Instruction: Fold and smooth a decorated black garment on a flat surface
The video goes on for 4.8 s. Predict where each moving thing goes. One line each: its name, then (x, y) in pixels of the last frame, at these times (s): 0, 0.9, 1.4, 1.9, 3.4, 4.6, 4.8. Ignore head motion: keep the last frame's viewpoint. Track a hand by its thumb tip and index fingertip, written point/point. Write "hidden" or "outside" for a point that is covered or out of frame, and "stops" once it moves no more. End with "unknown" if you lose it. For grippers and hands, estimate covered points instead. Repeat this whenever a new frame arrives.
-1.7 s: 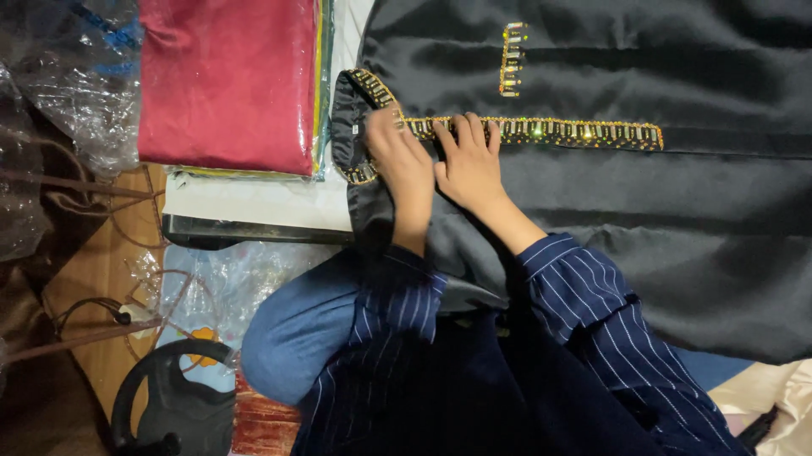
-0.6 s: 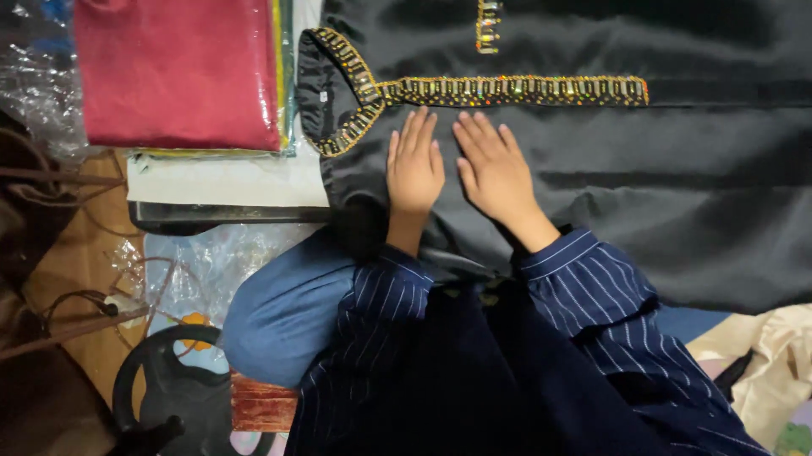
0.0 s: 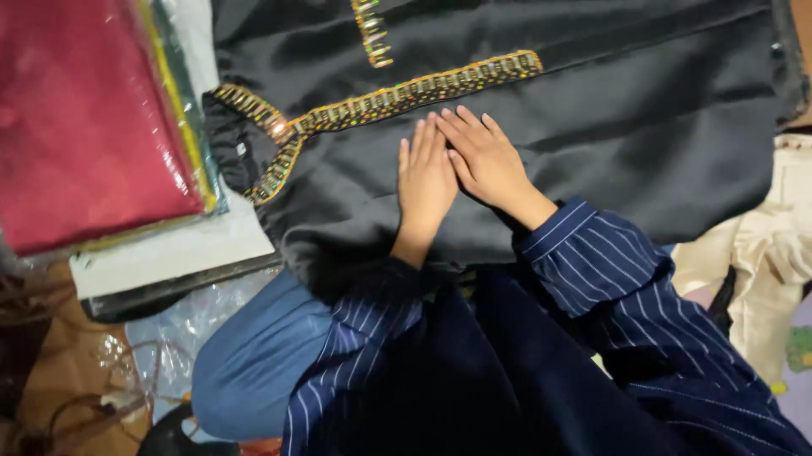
left hand: (446, 154)/(442, 122) (563, 125)/(566, 82) (557, 124)/(557, 81) (615, 114)/(631, 69) (585, 136)/(580, 99) (549, 212)/(572, 184) (547, 206)/(564, 183)
right hand: (451, 154)/(437, 118) (594, 105)/(595, 61) (670, 62)/(682, 22) (654, 81)/(658, 42) (664, 94)/(690, 49) (574, 233)/(573, 172) (601, 201)/(584, 172)

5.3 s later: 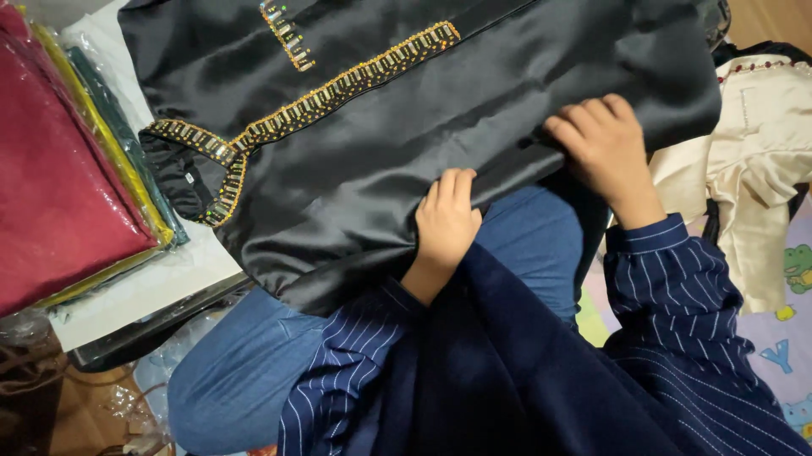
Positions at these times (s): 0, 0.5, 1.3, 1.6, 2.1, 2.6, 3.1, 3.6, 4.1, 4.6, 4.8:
black satin garment with gold beaded trim: (425, 73) (423, 48) (404, 23) (407, 26) (416, 18) (406, 38) (409, 42) (406, 42) (405, 59) stops
left hand: (469, 201)/(472, 172) (455, 93)/(436, 105) (437, 46)/(431, 36) (435, 48)/(430, 37) (464, 71)/(459, 13) (480, 80)/(465, 56) (486, 76)/(481, 35) (482, 129)/(478, 114) (423, 133)/(449, 107) (425, 125)/(448, 107) (413, 134)/(429, 117)
right hand: (554, 124)/(549, 120) (620, 31)/outside (514, 22)/outside (517, 25)/outside (494, 48)/outside (524, 7)/outside (476, 46)/(481, 12) (498, 39)/outside (460, 130)/(463, 126) (436, 169)/(439, 164) (433, 157)/(437, 162)

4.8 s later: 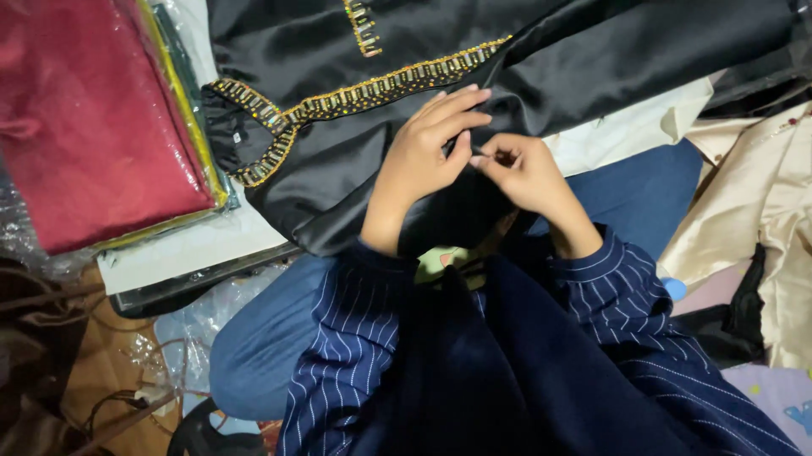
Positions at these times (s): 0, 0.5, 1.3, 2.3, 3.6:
black satin garment with gold beaded trim: (469, 66) (455, 71) (446, 49) (445, 38) (434, 75)
left hand: (466, 139)/(485, 124) (384, 255)/(366, 133) (331, 115)/(310, 69) (369, 136)/(333, 107) (292, 149)/(246, 148)
right hand: (480, 164)/(483, 170) (464, 77)/(451, 87) (469, 103)/(447, 95) outside (416, 159)/(398, 133)

